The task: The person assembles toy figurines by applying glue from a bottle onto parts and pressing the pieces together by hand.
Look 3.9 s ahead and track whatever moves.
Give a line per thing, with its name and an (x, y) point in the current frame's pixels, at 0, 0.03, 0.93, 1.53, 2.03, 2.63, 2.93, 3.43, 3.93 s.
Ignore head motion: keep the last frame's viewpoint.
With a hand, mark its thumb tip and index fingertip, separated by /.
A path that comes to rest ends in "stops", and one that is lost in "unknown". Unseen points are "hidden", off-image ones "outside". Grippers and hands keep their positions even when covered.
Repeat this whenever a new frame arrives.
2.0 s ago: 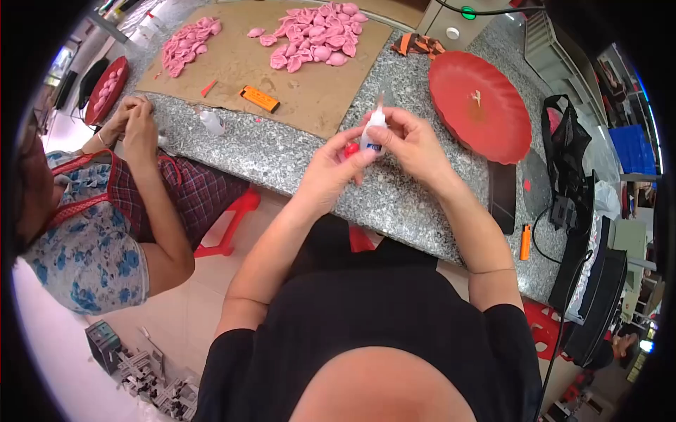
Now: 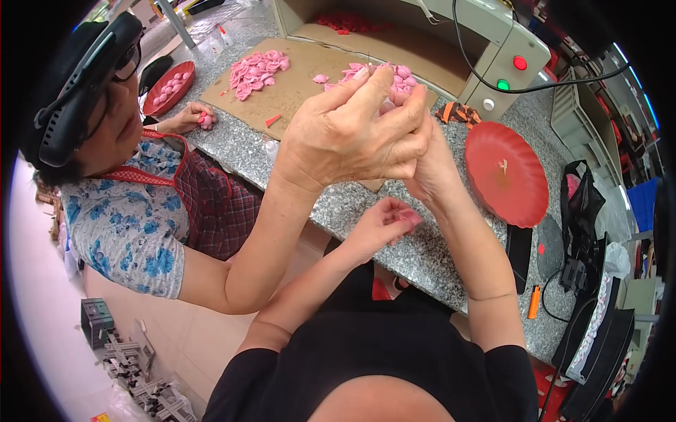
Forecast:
translucent white glue bottle with blue label: hidden hidden (421, 125) (407, 159) (414, 189) (422, 199) (426, 208) (425, 221) (430, 221)
thin metal pin: hidden hidden (426, 60) (437, 104) (437, 125) (448, 142) (453, 150) (458, 162) (467, 167)
left hand: (407, 220)/(411, 208) (412, 224)/(414, 212) (393, 111)/(398, 101) (408, 118)/(421, 110) (422, 144)/(430, 128) (435, 157)/(443, 141) (442, 164)/(450, 149) (443, 178)/(453, 160) (451, 182)/(459, 168)
right hand: (405, 96)/(380, 92) (405, 95)/(380, 91) (437, 110)/(417, 100) (450, 114)/(442, 108) (450, 127)/(436, 119) (461, 138)/(444, 134) (465, 144)/(451, 140) (468, 158)/(458, 153) (475, 164)/(464, 160)

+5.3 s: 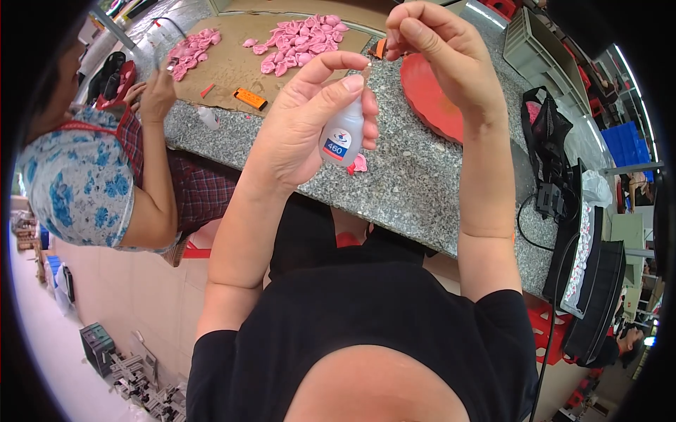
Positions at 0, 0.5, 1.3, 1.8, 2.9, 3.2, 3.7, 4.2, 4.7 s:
translucent white glue bottle with blue label: (344, 130) (351, 140) (350, 137) (348, 136) (343, 135) (349, 126) (365, 121) (438, 140) (435, 139)
pink toy figurine part with red bow: (358, 165) (358, 165) (358, 165) (358, 165) (358, 165) (358, 165) (358, 165) (358, 163) (367, 149)
left hand: (356, 79)/(370, 66) (357, 92)/(369, 80) (359, 88)/(372, 76) (360, 88)/(372, 77) (354, 87)/(368, 74) (356, 85)/(367, 76) (356, 95)/(359, 77) (362, 168)/(353, 152) (369, 148)/(374, 132)
right hand: (402, 29)/(389, 33) (384, 66)/(375, 66) (387, 68)/(382, 74) (387, 62)/(376, 71) (406, 36)/(394, 46) (374, 56)/(364, 62) (368, 131)/(373, 96) (456, 133)/(430, 129) (448, 136)/(434, 131)

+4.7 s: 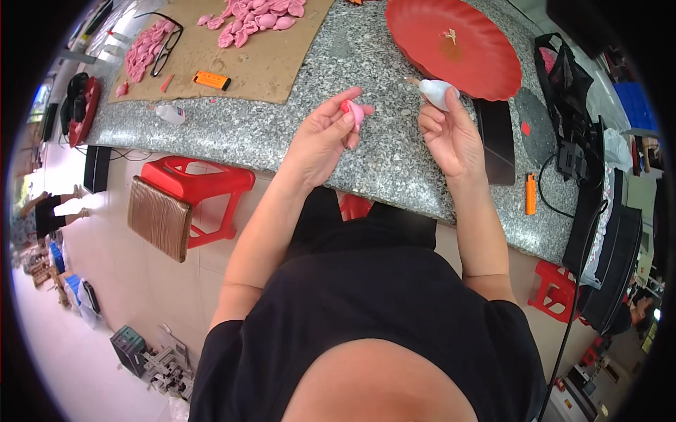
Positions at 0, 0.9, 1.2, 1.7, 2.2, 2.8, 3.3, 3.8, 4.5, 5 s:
translucent white glue bottle with blue label: (437, 93) (428, 93) (432, 101) (427, 103) (424, 105) (420, 113) stops
left hand: (355, 112)/(360, 91) (350, 112)/(351, 95) stops
right hand: (454, 89)/(436, 83) (444, 87)/(428, 82) (436, 100)/(434, 86) (424, 105)/(430, 89) (418, 108)/(427, 90) (407, 118)/(423, 99) (402, 121)/(419, 102) (400, 122)/(419, 102) (402, 121)/(420, 100) (405, 119)/(425, 100)

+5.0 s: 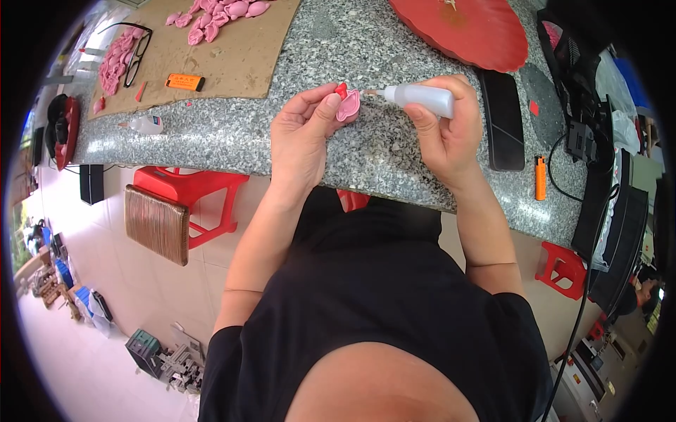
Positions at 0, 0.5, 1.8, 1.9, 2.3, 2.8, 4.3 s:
translucent white glue bottle with blue label: (421, 99) (419, 99) (419, 102) (417, 104) (412, 106) (409, 111) (406, 112)
right hand: (403, 106)/(425, 83) (403, 105)/(423, 83) (400, 109)/(422, 86) (398, 110)/(420, 88) (394, 112)/(418, 88) (389, 118)/(411, 93) (386, 120)/(411, 95)

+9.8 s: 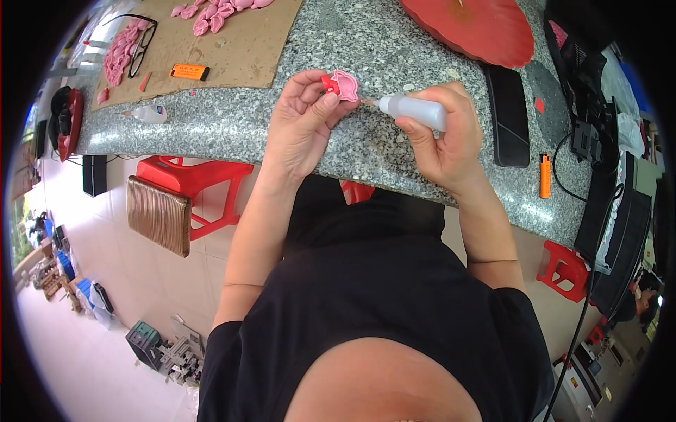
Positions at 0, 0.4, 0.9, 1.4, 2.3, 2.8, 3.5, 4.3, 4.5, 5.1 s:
translucent white glue bottle with blue label: (414, 110) (414, 110) (411, 109) (405, 108) (415, 98) stops
pink toy figurine part with red bow: (343, 86) (342, 86) (345, 87) (347, 87) (355, 95) (355, 94) (355, 95) (354, 94) stops
right hand: (393, 119)/(419, 96) (392, 119)/(417, 94) (390, 118)/(414, 92) (383, 117)/(408, 89) (393, 104)/(420, 80) (396, 102)/(423, 80) (397, 99)/(421, 78) (395, 104)/(422, 83) stops

